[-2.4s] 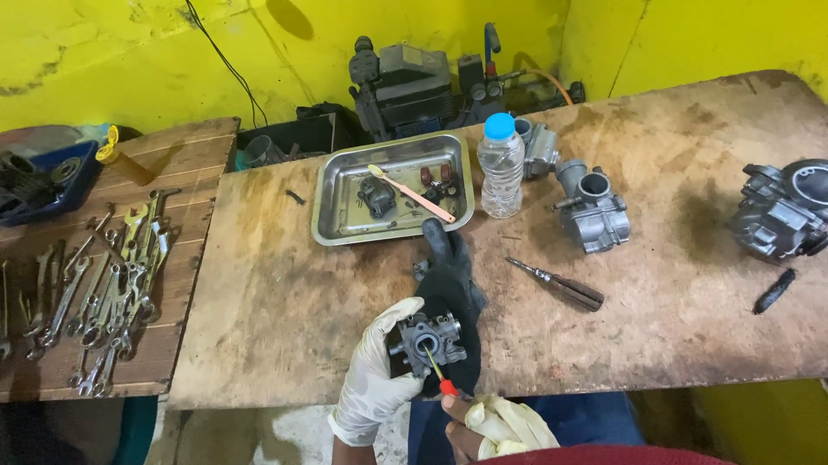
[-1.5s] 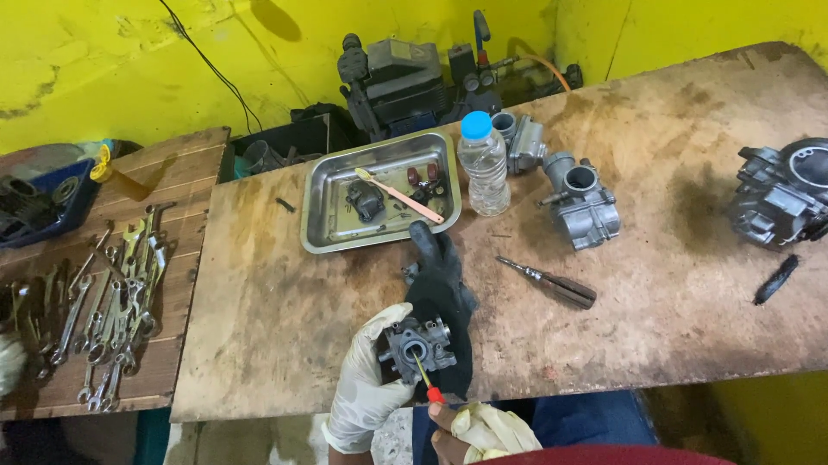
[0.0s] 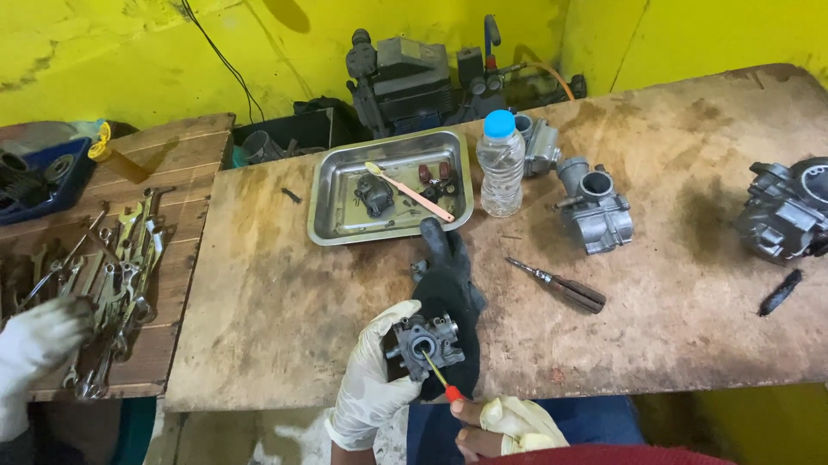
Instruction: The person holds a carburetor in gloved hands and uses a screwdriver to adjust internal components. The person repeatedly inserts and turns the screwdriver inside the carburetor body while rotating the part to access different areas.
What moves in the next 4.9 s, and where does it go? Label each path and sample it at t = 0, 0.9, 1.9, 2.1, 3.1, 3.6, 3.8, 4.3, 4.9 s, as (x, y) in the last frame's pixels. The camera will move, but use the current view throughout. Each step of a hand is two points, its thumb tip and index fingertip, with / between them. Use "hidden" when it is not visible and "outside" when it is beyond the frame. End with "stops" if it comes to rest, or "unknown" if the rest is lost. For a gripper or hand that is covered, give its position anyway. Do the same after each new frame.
purple and red screwdriver: (453, 394) (448, 392) (516, 340) (515, 338) hidden hidden hidden (459, 371) (456, 368)
right hand: (475, 415)/(457, 415) (446, 431)/(443, 414) (521, 370)/(516, 349) (526, 370)/(526, 349) unknown

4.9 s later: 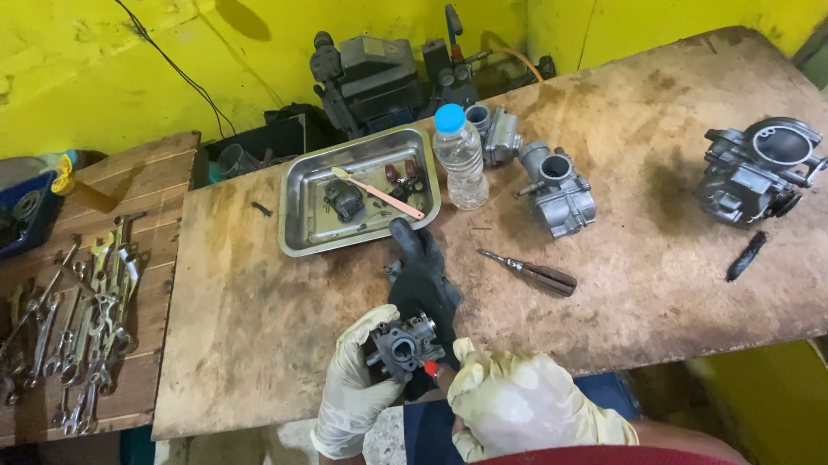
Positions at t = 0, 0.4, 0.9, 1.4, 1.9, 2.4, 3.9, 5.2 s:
purple and red screwdriver: (432, 368) (433, 368) (454, 377) (461, 294) (460, 295) (460, 295) (466, 300) (460, 369)
right hand: (506, 360)/(465, 347) (520, 363)/(467, 348) (486, 357)/(488, 364) (471, 343)/(486, 320) (383, 394)/(435, 322) (397, 382)/(437, 329) (476, 348)/(501, 329) (511, 390)/(516, 366)

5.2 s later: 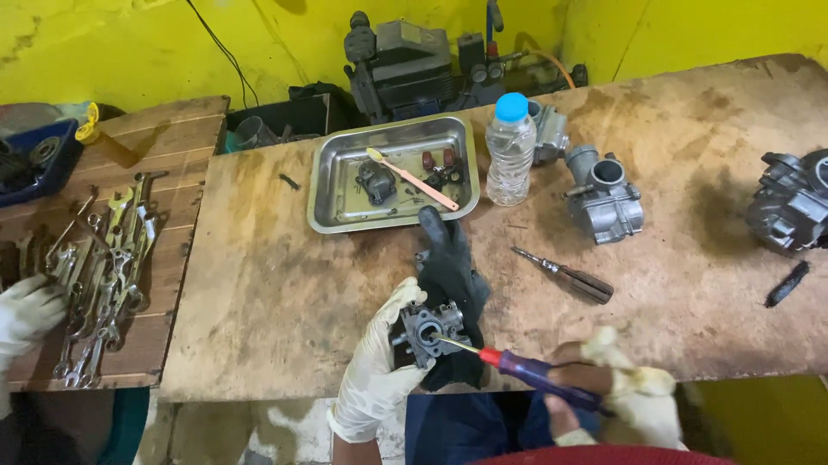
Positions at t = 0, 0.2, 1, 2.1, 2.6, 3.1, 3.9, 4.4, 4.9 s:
small grey carburetor body: (431, 332) (431, 333) (427, 331) (432, 335) (433, 336) (434, 335) (429, 340) (408, 347) (399, 352)
purple and red screwdriver: (505, 362) (487, 358) (450, 350) (472, 356) (468, 358) (534, 312) (541, 305) (522, 314) (518, 322)
left hand: (432, 357)/(412, 291) (431, 357)/(417, 295) (439, 352)/(420, 294) (435, 356)/(424, 297) (437, 356)/(422, 297) (432, 361)/(423, 299) (429, 368)/(420, 303) (419, 379)/(392, 301) (410, 381)/(383, 300)
right hand: (547, 390)/(553, 366) (523, 398)/(513, 370) (482, 350)/(483, 368) (484, 384)/(518, 398) (491, 391)/(487, 379) (535, 331)/(554, 312) (532, 328)/(537, 298) (501, 318)/(508, 298) (501, 322)/(502, 304)

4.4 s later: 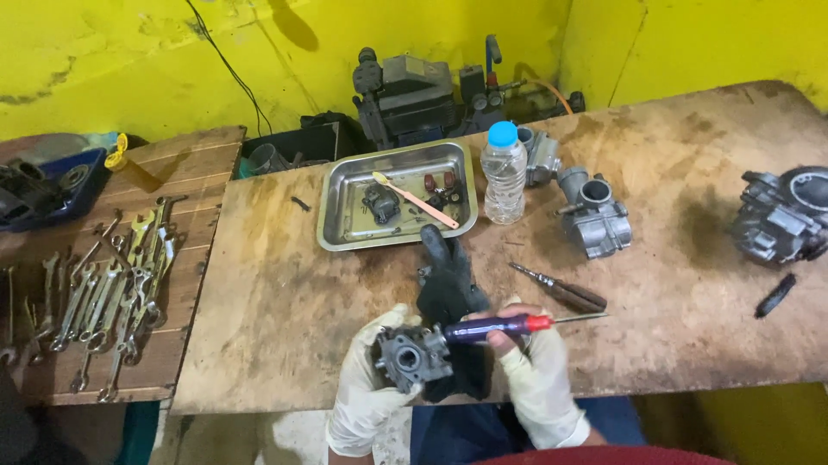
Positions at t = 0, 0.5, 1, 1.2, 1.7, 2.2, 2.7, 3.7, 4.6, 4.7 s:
small grey carburetor body: (413, 357) (405, 362) (399, 351) (401, 352) (410, 355) (410, 360) (420, 368) (426, 358) stops
purple and red screwdriver: (520, 324) (516, 332) (517, 292) (490, 295) (483, 305) (484, 304) (484, 304) (504, 295) (523, 317) (521, 315)
left hand: (424, 387)/(398, 313) (415, 390)/(389, 312) (413, 380)/(377, 315) (414, 378)/(381, 315) (419, 380)/(388, 318) (418, 381)/(390, 319) (428, 392)/(404, 333) (425, 376)/(415, 324) stops
right hand: (501, 328)/(508, 310) (501, 332)/(503, 315) (505, 308)/(530, 316) (495, 316)/(511, 303) (484, 326)/(508, 323) (452, 356)/(442, 344) (455, 351)/(457, 358) (519, 322)/(547, 316) (561, 308)/(552, 293) (557, 300)/(549, 291)

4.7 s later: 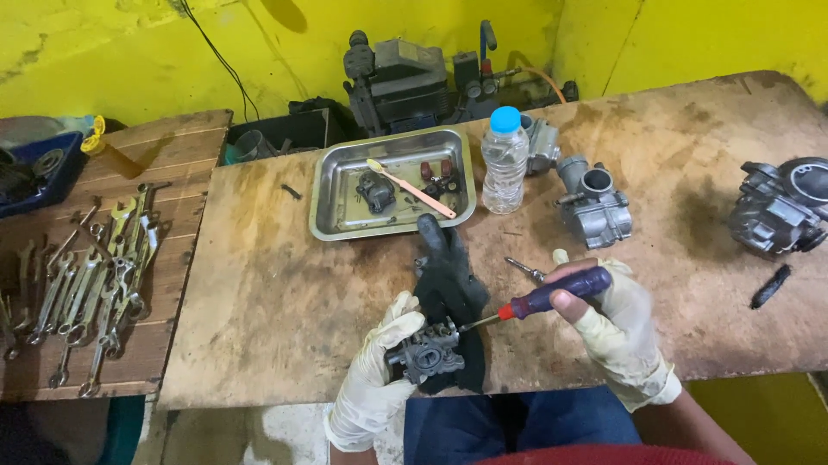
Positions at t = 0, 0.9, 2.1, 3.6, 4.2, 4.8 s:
purple and red screwdriver: (521, 307) (518, 296) (523, 291) (534, 315) (532, 327) (534, 329)
right hand: (558, 292)/(550, 282) (547, 263)/(548, 267) (554, 253)/(560, 262) (585, 290)/(578, 296) (554, 342)/(567, 325) (556, 343)/(554, 310)

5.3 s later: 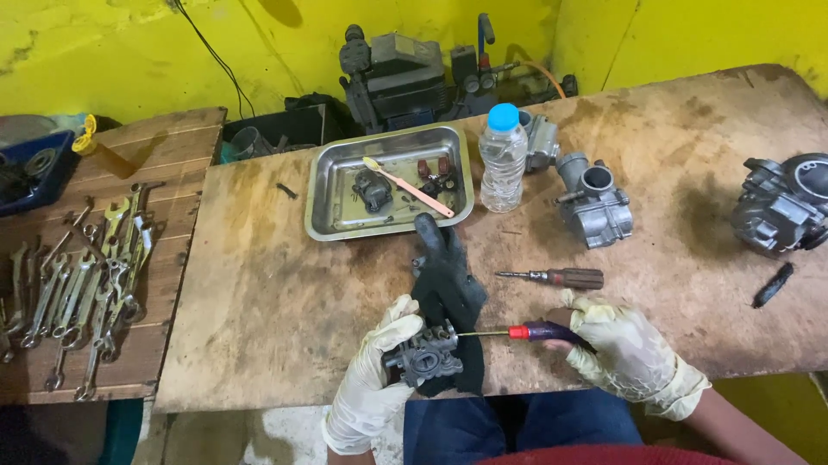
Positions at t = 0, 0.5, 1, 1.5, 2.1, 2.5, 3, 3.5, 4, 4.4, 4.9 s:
purple and red screwdriver: (532, 332) (533, 330) (532, 332) (533, 333) (534, 332) (533, 331) (532, 334) (533, 336) (531, 337) (533, 334) (568, 300)
right hand: (553, 346)/(547, 314) (551, 346)/(545, 316) (546, 348)/(543, 323) (552, 347)/(548, 323) (553, 346)/(546, 318) (552, 342)/(576, 346) (552, 343)/(580, 341) (550, 346)/(584, 347) (550, 348)/(586, 348) (554, 344)/(578, 341) (574, 333)/(555, 319)

